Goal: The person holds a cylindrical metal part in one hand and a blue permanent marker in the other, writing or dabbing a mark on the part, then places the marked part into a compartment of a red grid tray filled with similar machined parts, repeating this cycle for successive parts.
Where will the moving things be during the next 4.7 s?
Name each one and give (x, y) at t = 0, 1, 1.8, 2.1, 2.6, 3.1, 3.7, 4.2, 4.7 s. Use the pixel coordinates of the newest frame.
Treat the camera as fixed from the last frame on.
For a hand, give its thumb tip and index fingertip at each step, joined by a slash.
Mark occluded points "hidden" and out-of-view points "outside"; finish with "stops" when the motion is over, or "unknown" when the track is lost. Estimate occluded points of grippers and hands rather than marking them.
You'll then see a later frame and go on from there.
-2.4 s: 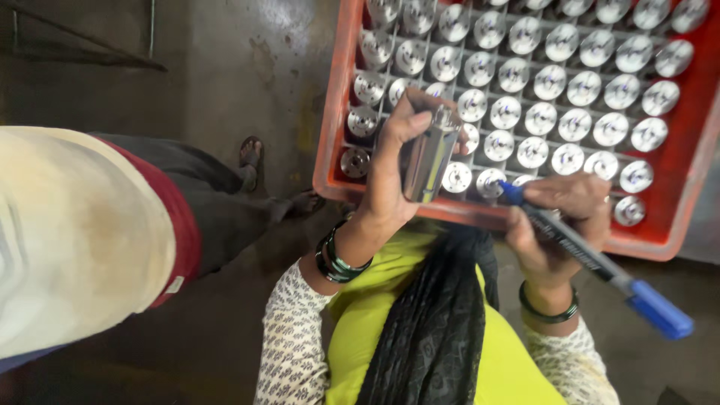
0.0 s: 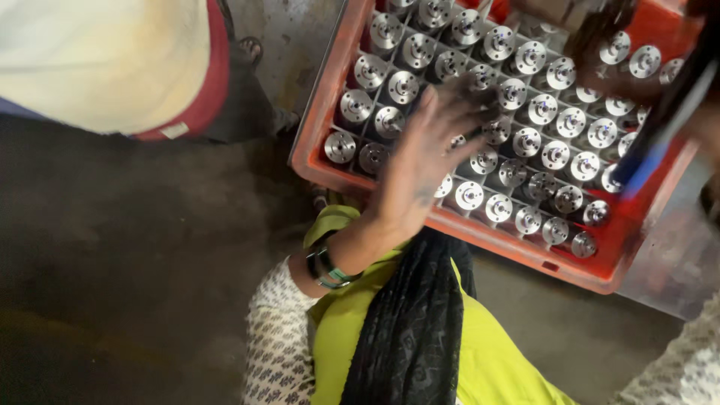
blue permanent marker: hidden (503, 318) (474, 317) (512, 264) (558, 137) (569, 144) (583, 154) (523, 298) (510, 301)
cylindrical metal part: hidden (447, 183) (433, 178) (435, 186) (523, 56) outside stops
cylindrical metal part: hidden hidden hidden (560, 22) hidden hidden (554, 63) (433, 167) (436, 178)
left hand: (428, 104)/(471, 75) (450, 173)/(459, 158) (424, 126)/(445, 148) (445, 139)/(454, 120) (407, 146)/(388, 98) (397, 160)/(383, 129) (437, 110)/(472, 101) (434, 124)/(465, 135) (445, 152)/(460, 150)

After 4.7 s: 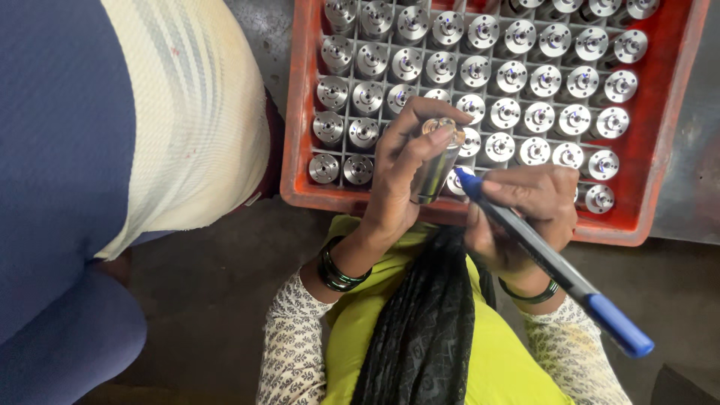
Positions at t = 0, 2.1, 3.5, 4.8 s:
blue permanent marker: (551, 261) (615, 22) (499, 280) (558, 256)
cylindrical metal part: (436, 160) outside stops
cylindrical metal part: hidden outside (429, 177) hidden
left hand: (437, 132)/(453, 126) (442, 93)/(474, 61) (432, 137)/(441, 135) outside
right hand: (475, 202)/(487, 189) (547, 41)/outside (444, 223)/(461, 211) (506, 200)/(529, 186)

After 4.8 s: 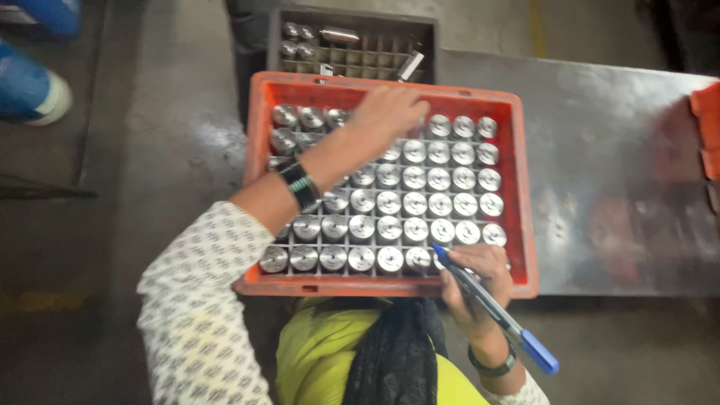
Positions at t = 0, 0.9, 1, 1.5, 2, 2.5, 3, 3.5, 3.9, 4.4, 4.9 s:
blue permanent marker: (494, 308) (497, 300) (502, 297) (523, 306) (459, 350) (440, 362) (519, 349) (518, 329) (504, 336) (513, 323) (524, 298)
cylindrical metal part: (440, 125) (370, 138) (363, 173) (386, 225) (370, 262) (369, 259) (367, 252) hidden hidden hidden hidden
cylindrical metal part: (464, 126) (464, 126) (464, 126) (464, 126) (464, 126) (464, 126) (464, 126) (464, 126) (462, 136) (475, 92) (352, 241)
left hand: (417, 121)/(424, 112) (362, 127)/(372, 112) (350, 154)/(371, 147) (377, 200)/(381, 191) (375, 241)/(374, 225) (359, 223)/(371, 221) (366, 219)/(374, 215) (421, 140)/(444, 122) (454, 151)/(466, 119) (454, 120)/(442, 79) (347, 210)/(371, 201)
right hand: (445, 267)/(457, 253) (441, 265)/(454, 251) (444, 264)/(458, 252) (462, 269)/(486, 260) (395, 296)/(406, 281) (385, 310)/(399, 295) (447, 294)/(465, 283) (465, 277)/(485, 269) (453, 278)/(473, 273) (453, 274)/(470, 267) (459, 269)/(484, 261)

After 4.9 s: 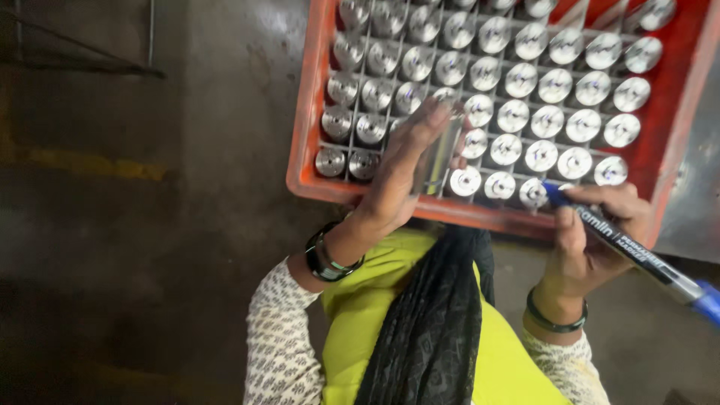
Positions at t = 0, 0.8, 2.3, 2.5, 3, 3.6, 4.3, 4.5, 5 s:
blue permanent marker: (636, 252) (554, 300) (604, 309) (595, 312) (586, 314) (598, 315) (573, 317) (557, 321) (572, 319)
cylindrical metal part: (439, 149) (446, 177) hidden hidden (568, 11) hidden hidden hidden hidden
cylindrical metal part: (656, 12) (656, 12) (656, 12) (656, 12) (656, 12) (634, 9) (463, 191) stops
left hand: (432, 110)/(461, 103) (433, 129)/(459, 135) outside (569, 33)/outside (551, 6)/outside (628, 63)/outside (475, 155)/(491, 155) (487, 163)/(499, 162) (473, 142)/(489, 150)
right hand: (554, 203)/(591, 200) (463, 220)/(482, 206) (536, 233)/(572, 228) (527, 235)/(564, 229) (518, 240)/(552, 231) (529, 244)/(561, 234) (503, 246)/(526, 240) (487, 237)/(514, 233) (489, 256)/(510, 245)

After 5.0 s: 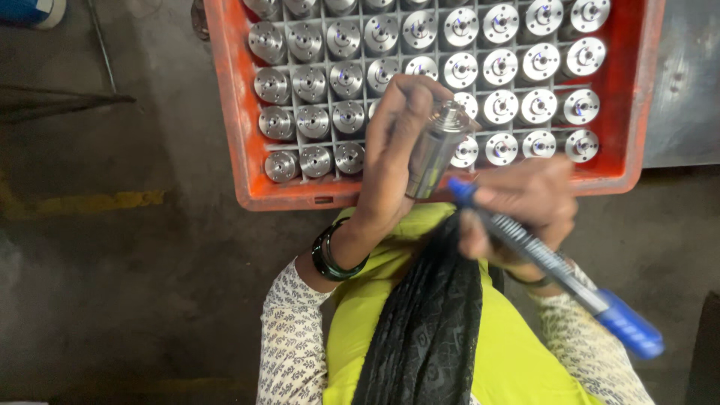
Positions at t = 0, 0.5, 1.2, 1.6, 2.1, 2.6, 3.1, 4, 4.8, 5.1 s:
blue permanent marker: (554, 266) (572, 218) outside (600, 54) (585, 209) (554, 257) (584, 253) (691, 13) outside (640, 209)
cylindrical metal part: (435, 150) (444, 159) outside stops
cylindrical metal part: hidden hidden outside (535, 25) (447, 132) (444, 140) (448, 146) outside outside outside
cylindrical metal part: outside outside outside outside outside outside outside outside outside (458, 119)
left hand: (418, 100)/(441, 103) (452, 141)/(441, 97) (441, 126)/(415, 77) (455, 93)/(473, 55) (432, 84)/(455, 87) (453, 115)/(451, 103) (425, 98)/(447, 100) (443, 95)/(436, 59) (446, 87)/(452, 47) (426, 62)/(476, 48)
right hand: (460, 217)/(479, 202) (510, 180)/(549, 156) outside unknown

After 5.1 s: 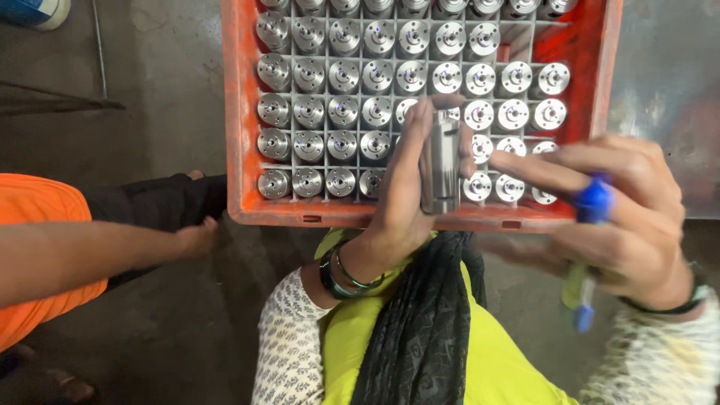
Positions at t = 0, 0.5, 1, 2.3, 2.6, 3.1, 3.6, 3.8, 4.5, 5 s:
blue permanent marker: (587, 250) (561, 259) (587, 251) (517, 288) (558, 190) (574, 166) (594, 57) (588, 38) (589, 196) (619, 237)
cylindrical metal part: (442, 160) (434, 179) (427, 166) (430, 171) (452, 191) (482, 186) (563, 31) stops
cylindrical metal part: (484, 39) (484, 39) (484, 39) (484, 39) (484, 39) (484, 39) (484, 39) (484, 39) (467, 126) (464, 172)
left hand: (418, 109)/(461, 102) (427, 132)/(442, 133) (420, 123)/(440, 123) (411, 120)/(436, 137) (449, 139)/(446, 109) (470, 131)/(477, 111) (420, 145)/(414, 110) (414, 144)/(407, 112) (429, 98)/(472, 99) (457, 129)/(484, 130)
right hand: (503, 244)/(570, 195) (496, 215)/(530, 199) (497, 200)/(522, 188) (451, 231)/(466, 210) (492, 203)/(521, 161) (502, 180)/(536, 139) (569, 37)/(594, 18) (551, 12)/outside (542, 187)/(572, 160) (524, 203)/(559, 185)

